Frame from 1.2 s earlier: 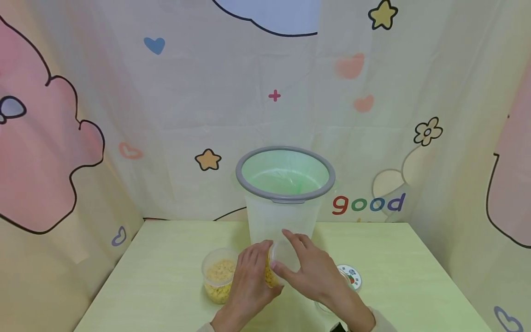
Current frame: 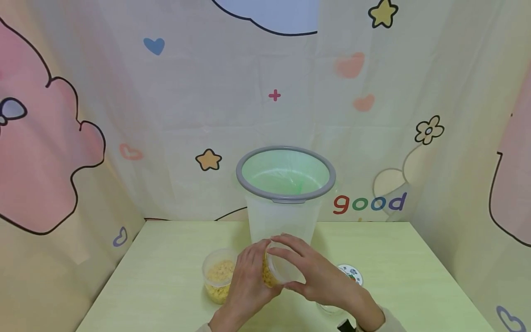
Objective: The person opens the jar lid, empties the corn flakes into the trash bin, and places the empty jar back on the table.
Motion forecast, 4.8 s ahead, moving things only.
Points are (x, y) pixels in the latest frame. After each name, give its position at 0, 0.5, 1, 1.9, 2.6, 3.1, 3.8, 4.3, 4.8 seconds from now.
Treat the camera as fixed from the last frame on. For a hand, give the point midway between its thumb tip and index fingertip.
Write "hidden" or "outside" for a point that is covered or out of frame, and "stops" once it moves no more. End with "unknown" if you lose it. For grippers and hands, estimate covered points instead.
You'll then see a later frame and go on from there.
small clear plastic jar: (266, 267) (265, 263) (258, 257) (247, 254) (245, 253) (245, 252) (243, 252) (239, 250) (238, 248)
round clear plastic lid: (283, 264) (292, 261) (303, 263) (295, 287) (288, 304) (290, 304) (294, 301) hidden hidden
left hand: (278, 257) (271, 253) (261, 249) (252, 246) (249, 245) (249, 244) (247, 243) (244, 243) (243, 240)
right hand: (278, 263) (284, 260) (292, 260) (285, 285) (279, 297) (283, 300) (285, 298) (277, 288) (277, 284)

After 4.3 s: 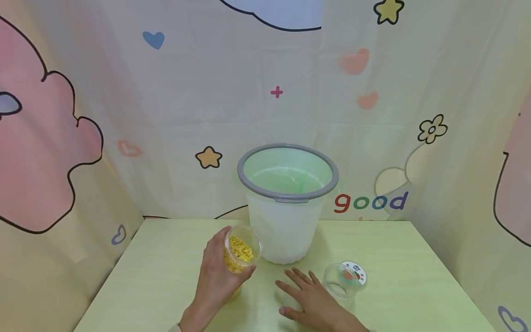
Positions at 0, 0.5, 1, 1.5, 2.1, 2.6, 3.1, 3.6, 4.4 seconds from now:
small clear plastic jar: (241, 250) (239, 248) (238, 241) (235, 227) (237, 201) (241, 181) (245, 164) (249, 154) (255, 148)
left hand: (246, 242) (244, 240) (242, 233) (239, 221) (240, 198) (244, 178) (247, 162) (251, 155) (257, 148)
right hand: (278, 288) (278, 284) (281, 271) (292, 245) (309, 204) (312, 176) (313, 159) (318, 158) (325, 161)

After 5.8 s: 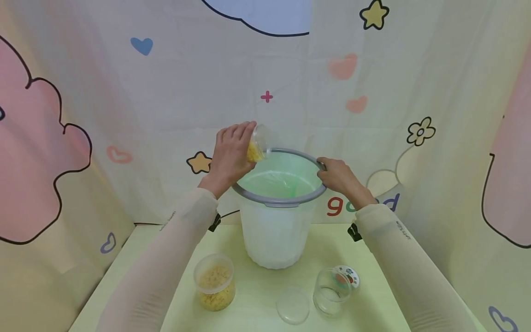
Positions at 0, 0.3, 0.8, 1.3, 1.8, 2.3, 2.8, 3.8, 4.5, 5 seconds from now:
small clear plastic jar: (256, 145) (255, 146) (254, 151) (254, 153) (254, 155) (255, 155) stops
left hand: (258, 144) (258, 146) (257, 150) (257, 151) (258, 151) (259, 153) (261, 155) (263, 157) stops

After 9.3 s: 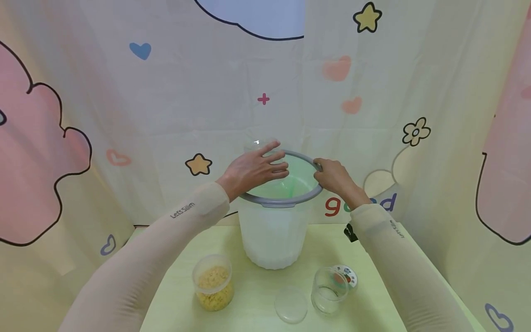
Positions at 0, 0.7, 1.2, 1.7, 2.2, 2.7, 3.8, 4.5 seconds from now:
small clear plastic jar: (264, 159) (268, 158) (267, 158) (268, 158) (264, 154) (260, 150) (264, 156) (261, 148)
left hand: (269, 175) (269, 176) (269, 174) (270, 178) (271, 168) (268, 162) (270, 170) (268, 158)

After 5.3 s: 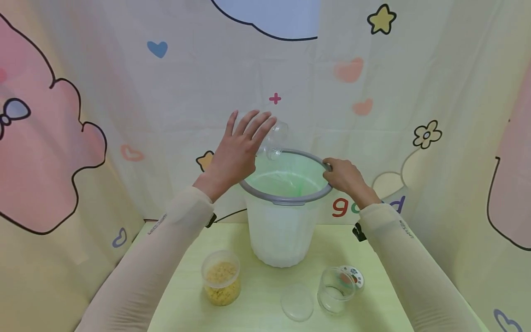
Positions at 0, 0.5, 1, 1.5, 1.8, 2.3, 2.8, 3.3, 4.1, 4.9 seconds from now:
small clear plastic jar: (269, 139) (265, 142) (259, 146) (255, 153) (252, 160) (249, 178) (248, 198) (252, 218) (257, 249) (263, 269)
left hand: (264, 137) (259, 141) (253, 147) (248, 153) (245, 160) (248, 179) (248, 198) (254, 217) (260, 246) (265, 263)
right hand: (323, 167) (322, 160) (320, 156) (318, 161) (317, 165) (316, 176) (311, 190) (311, 206) (306, 233) (305, 250)

